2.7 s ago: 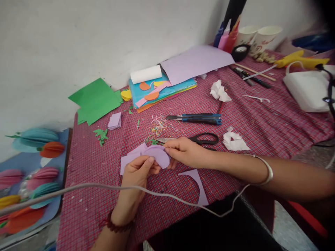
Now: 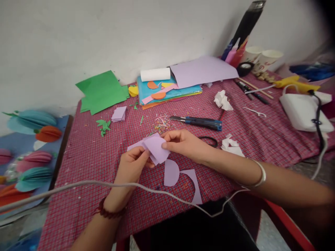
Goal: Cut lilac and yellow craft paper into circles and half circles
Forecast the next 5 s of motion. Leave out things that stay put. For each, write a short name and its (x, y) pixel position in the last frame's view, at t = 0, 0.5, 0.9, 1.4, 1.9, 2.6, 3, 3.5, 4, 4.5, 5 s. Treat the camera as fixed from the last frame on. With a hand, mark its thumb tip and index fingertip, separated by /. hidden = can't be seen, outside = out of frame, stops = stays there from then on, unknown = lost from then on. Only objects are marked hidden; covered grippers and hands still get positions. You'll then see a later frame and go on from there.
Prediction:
left hand: (153, 149)/(153, 152) (151, 150)/(147, 150) (151, 151)/(150, 147) (142, 142)/(151, 141) (158, 151)/(161, 147) (160, 152)/(164, 154) (161, 153)/(165, 157) (160, 151)/(167, 157) (161, 152)/(167, 158) (160, 152)/(168, 159) (164, 155)/(163, 164)

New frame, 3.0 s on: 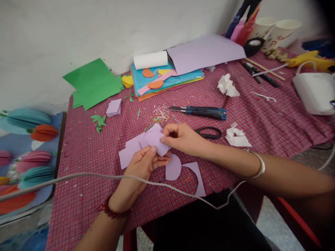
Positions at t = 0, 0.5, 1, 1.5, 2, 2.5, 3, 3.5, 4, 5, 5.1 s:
left hand: (161, 147)/(165, 151) (159, 146)/(167, 151) (160, 146)/(168, 152) (159, 146)/(168, 153) (163, 150)/(163, 159) (163, 149)/(163, 156) (162, 148)/(162, 156) (160, 147)/(163, 156) (159, 149)/(165, 157) (162, 148)/(160, 155) (162, 148)/(159, 155)

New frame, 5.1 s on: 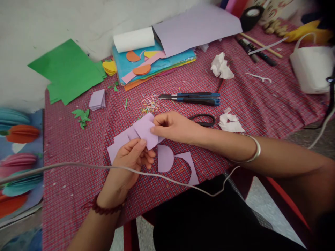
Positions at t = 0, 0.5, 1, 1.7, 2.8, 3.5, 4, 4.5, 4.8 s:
lilac paper half circle: (147, 132) (147, 133) (148, 133) (148, 133) (147, 133) (165, 130) (160, 120) (152, 129) (152, 125)
folded lilac paper rectangle: (144, 129) (144, 130) (145, 130) (144, 130) (146, 127) (166, 126) (160, 116) (153, 125) (152, 122)
left hand: (151, 141)/(149, 148) (149, 140)/(148, 150) (149, 141)/(149, 150) (149, 141)/(149, 150) (148, 144)/(147, 147) (161, 154)/(156, 158) (152, 149)/(152, 151) (142, 133)/(128, 122) (143, 132)/(139, 130)

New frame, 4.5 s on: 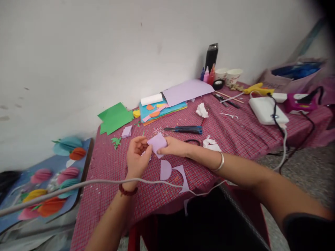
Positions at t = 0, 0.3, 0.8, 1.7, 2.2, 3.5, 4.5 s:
left hand: (152, 146)/(146, 140) (153, 148)/(151, 147) (152, 148)/(149, 147) (151, 148)/(150, 150) (153, 148)/(150, 148) (152, 147)/(148, 151) (149, 147)/(146, 154)
right hand: (158, 154)/(155, 151) (159, 151)/(161, 151) (158, 155)/(159, 154) (158, 155)/(157, 154) (159, 157)/(159, 156) (157, 153)/(157, 154) (154, 153)/(158, 158)

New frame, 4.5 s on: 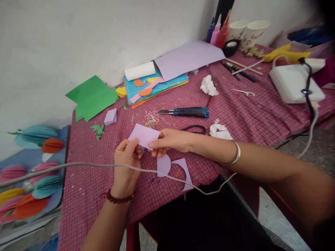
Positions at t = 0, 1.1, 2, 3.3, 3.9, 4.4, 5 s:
lilac paper half circle: (144, 137) (143, 134) (136, 134) (127, 138) (105, 144) (127, 192) (156, 205)
folded lilac paper rectangle: (144, 135) (144, 132) (136, 132) (127, 136) (104, 142) (125, 190) (154, 202)
black-handled scissors: (191, 129) (191, 129) (191, 129) (162, 134) (179, 135) (235, 250) outside
left hand: (139, 140)/(135, 149) (142, 139)/(141, 144) (143, 139)/(142, 146) (140, 141)/(135, 142) (121, 145)/(117, 144) (153, 187)/(133, 184) (186, 197)/(158, 187)
right hand: (146, 147)/(152, 153) (148, 146)/(153, 151) (148, 151)/(152, 149) (165, 137)/(165, 138) (187, 142)/(176, 131) outside/(182, 172) outside/(198, 190)

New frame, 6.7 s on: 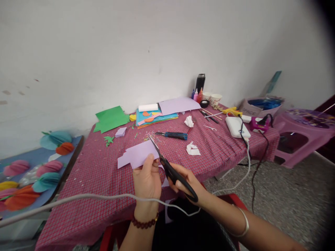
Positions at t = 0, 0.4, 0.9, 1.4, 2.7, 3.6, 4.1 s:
lilac paper half circle: (143, 155) (142, 154) (149, 150) (153, 149) (155, 156) (163, 164) (163, 167)
folded lilac paper rectangle: (142, 153) (142, 153) (149, 148) (153, 148) (157, 155) (164, 162) (164, 164)
black-handled scissors: (171, 171) (171, 172) (180, 171) (183, 171) (188, 175) (192, 176) (193, 177)
left hand: (153, 154)/(144, 151) (153, 154)/(144, 150) (160, 152)/(152, 146) (164, 153)/(156, 147) (164, 161)/(159, 157) (171, 170)/(170, 161) (169, 174)/(170, 166)
right hand: (176, 186)/(163, 166) (178, 185)/(164, 170) (189, 184)/(172, 173) (191, 184)/(176, 171) (199, 190)/(179, 173) (200, 187)/(183, 174) (200, 188)/(184, 174)

